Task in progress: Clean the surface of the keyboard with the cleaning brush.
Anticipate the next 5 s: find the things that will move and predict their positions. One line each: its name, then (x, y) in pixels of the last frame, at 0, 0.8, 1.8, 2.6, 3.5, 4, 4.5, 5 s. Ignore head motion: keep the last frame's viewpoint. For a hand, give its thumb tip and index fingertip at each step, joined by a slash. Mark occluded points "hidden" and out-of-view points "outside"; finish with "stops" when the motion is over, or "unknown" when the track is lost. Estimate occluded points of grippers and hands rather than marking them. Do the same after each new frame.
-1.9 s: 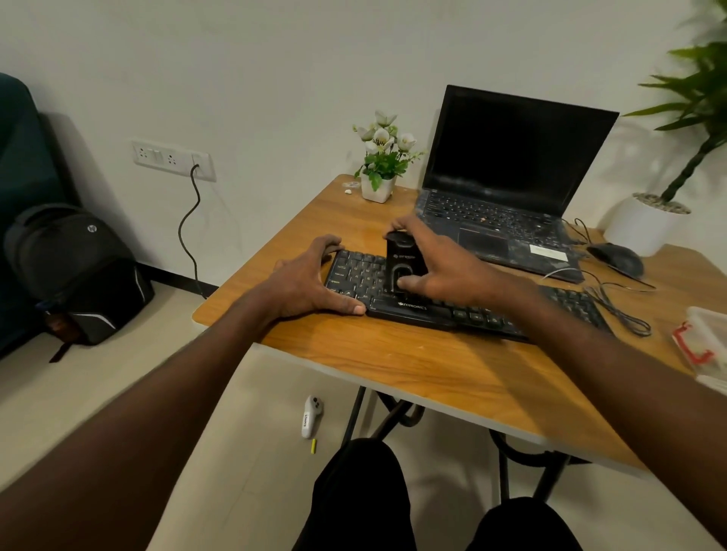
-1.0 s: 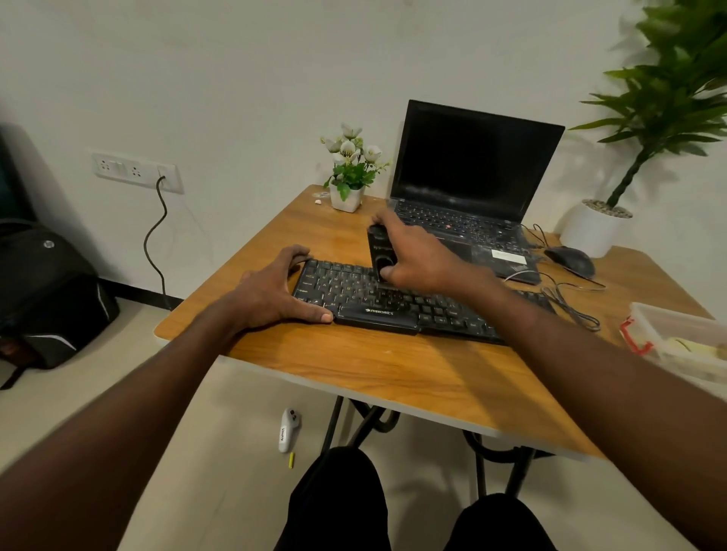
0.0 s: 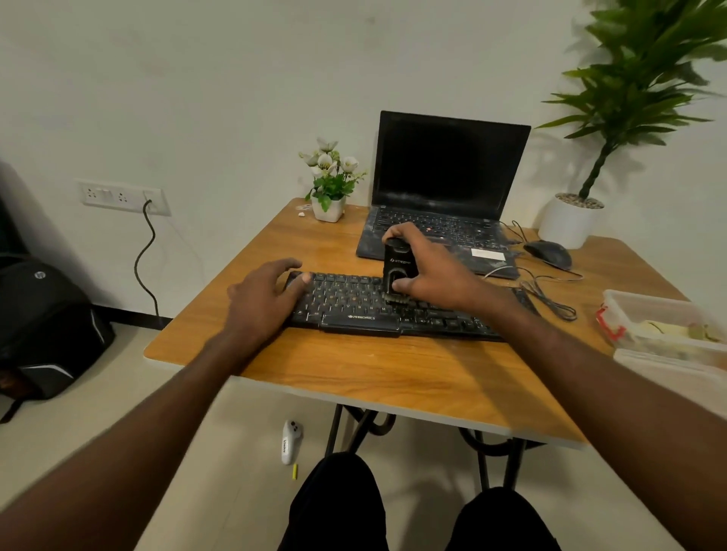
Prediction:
black cleaning brush: (399, 270) (394, 271) (438, 279) (451, 283) (471, 288) (534, 280) (547, 280) (515, 286)
left hand: (309, 272)/(300, 259) (358, 287)/(353, 289) (368, 292)/(354, 285) (375, 291)/(354, 289) (374, 291)/(354, 290) (394, 291)/(385, 286) (456, 311)/(443, 301) (456, 310)/(442, 301)
right hand: (393, 284)/(388, 237) (391, 289)/(381, 243) (437, 292)/(419, 248) (449, 300)/(441, 251) (467, 305)/(459, 255) (519, 297)/(566, 252) (532, 295)/(596, 256) (507, 304)/(529, 255)

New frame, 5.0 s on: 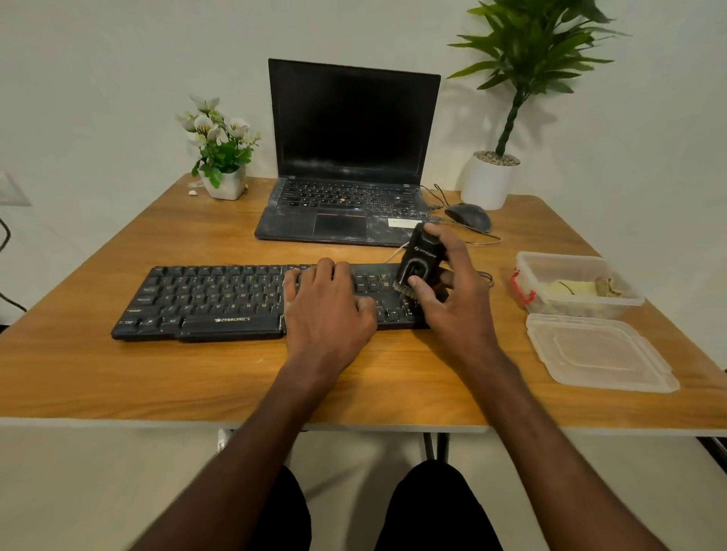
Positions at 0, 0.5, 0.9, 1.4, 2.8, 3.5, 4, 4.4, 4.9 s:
black cleaning brush: (419, 260) (422, 267) (423, 266) (436, 262) (434, 267) (447, 262) (456, 268) (453, 263) (403, 258)
right hand: (414, 281)/(431, 224) (417, 280)/(427, 226) (418, 281)/(429, 228) (432, 283)/(445, 225) (435, 297)/(435, 231) (447, 288)/(458, 226) (462, 289)/(450, 228) (457, 284)/(440, 224) (413, 285)/(384, 224)

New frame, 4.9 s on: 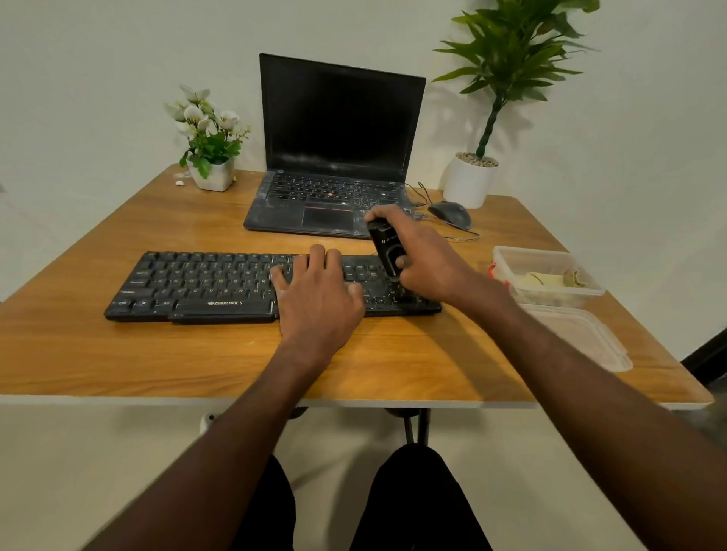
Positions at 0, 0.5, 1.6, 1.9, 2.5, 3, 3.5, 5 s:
black cleaning brush: (389, 248) (404, 262) (444, 254) (454, 256) (341, 243) (161, 230) (119, 245) (131, 257)
left hand: (349, 281)/(333, 270) (351, 281)/(334, 269) (351, 283)/(334, 269) (350, 284)/(333, 272) (185, 281)/(179, 248) (165, 326)/(144, 233) (151, 327)/(137, 228) (150, 322)/(145, 237)
right hand: (398, 273)/(371, 215) (412, 284)/(392, 226) (443, 283)/(450, 221) (449, 285)/(449, 222) (333, 258)/(350, 194) (153, 246)/(151, 179) (117, 262)/(100, 201) (136, 281)/(104, 217)

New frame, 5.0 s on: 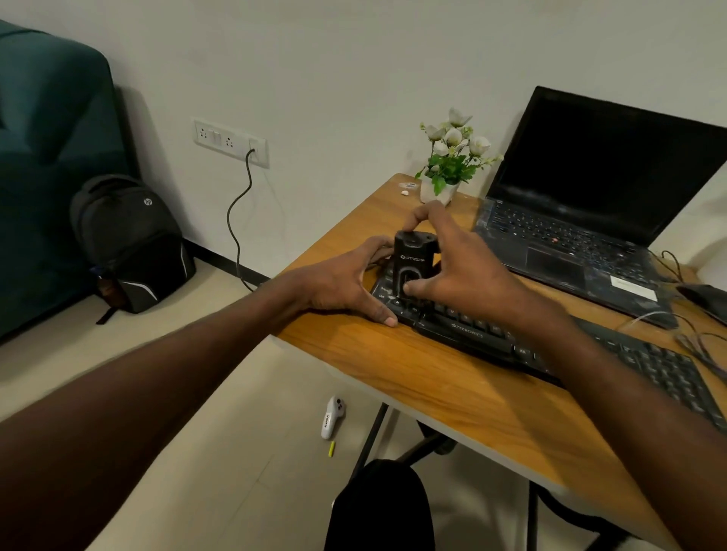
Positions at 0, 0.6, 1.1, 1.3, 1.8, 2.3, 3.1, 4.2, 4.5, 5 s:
black cleaning brush: (412, 266) (441, 266) (425, 257) (405, 275) (444, 283) (442, 281) (446, 274) (478, 291) (491, 299) (452, 283)
left hand: (393, 324)/(399, 243) (390, 324)/(401, 253) (391, 324)/(401, 253) (393, 324)/(399, 246) (389, 322)/(402, 256) (391, 321)/(402, 254) (401, 248)/(397, 255) (402, 245)/(394, 263) (403, 245)/(393, 265) (404, 247)/(393, 270)
right hand: (405, 287)/(408, 226) (431, 281)/(426, 222) (417, 274)/(419, 210) (395, 294)/(395, 227) (436, 299)/(422, 237) (432, 302)/(428, 240) (432, 294)/(443, 240) (472, 311)/(471, 254) (487, 319)/(483, 263) (437, 306)/(453, 252)

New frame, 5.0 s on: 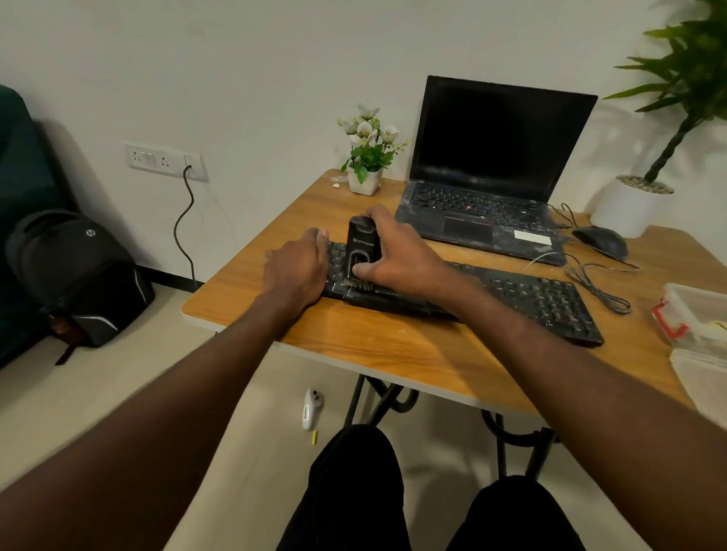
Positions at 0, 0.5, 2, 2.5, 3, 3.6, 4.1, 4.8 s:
black cleaning brush: (362, 251) (396, 277) (468, 252) (467, 262) (448, 278) (466, 268) (461, 290) (475, 279)
left hand: (324, 229)/(321, 252) (324, 229)/(322, 246) (372, 244)/(372, 225) (407, 265)/(408, 259) (409, 265)/(407, 267) stops
right hand: (352, 272)/(359, 225) (391, 296)/(381, 246) (456, 271)/(467, 220) (459, 278)/(455, 227) (438, 297)/(438, 246) (457, 291)/(458, 240) (456, 307)/(448, 259) (466, 296)/(469, 247)

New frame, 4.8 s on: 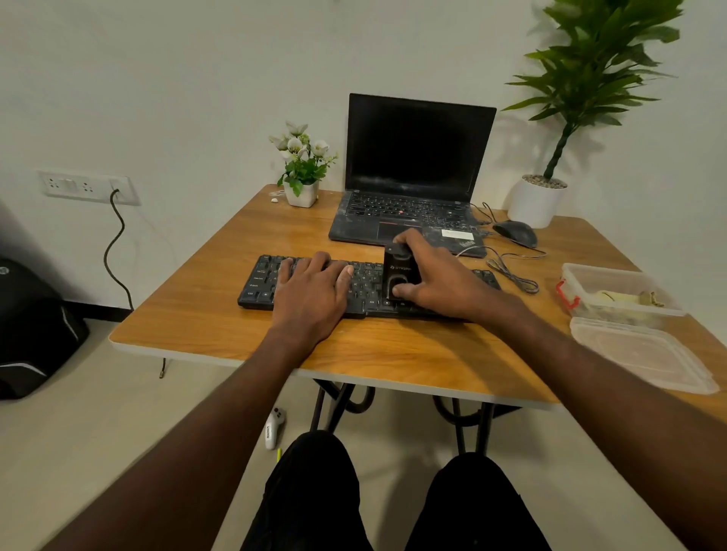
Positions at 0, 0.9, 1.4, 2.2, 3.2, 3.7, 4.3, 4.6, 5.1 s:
black cleaning brush: (400, 275) (432, 283) (454, 274) (416, 279) (438, 277) (451, 277) (464, 271) (461, 287) (488, 269)
left hand: (345, 267)/(343, 270) (344, 267)/(341, 265) (343, 267)/(342, 268) (343, 268)/(341, 267) (412, 288)/(404, 279) (405, 288)/(402, 276) (406, 288)/(402, 277) (406, 287)/(402, 277) (426, 291)/(405, 274)
right hand: (394, 291)/(392, 246) (426, 299)/(427, 250) (446, 290)/(440, 245) (413, 296)/(402, 252) (432, 291)/(443, 236) (443, 288)/(445, 233) (454, 285)/(461, 232) (456, 302)/(442, 246) (479, 283)/(474, 229)

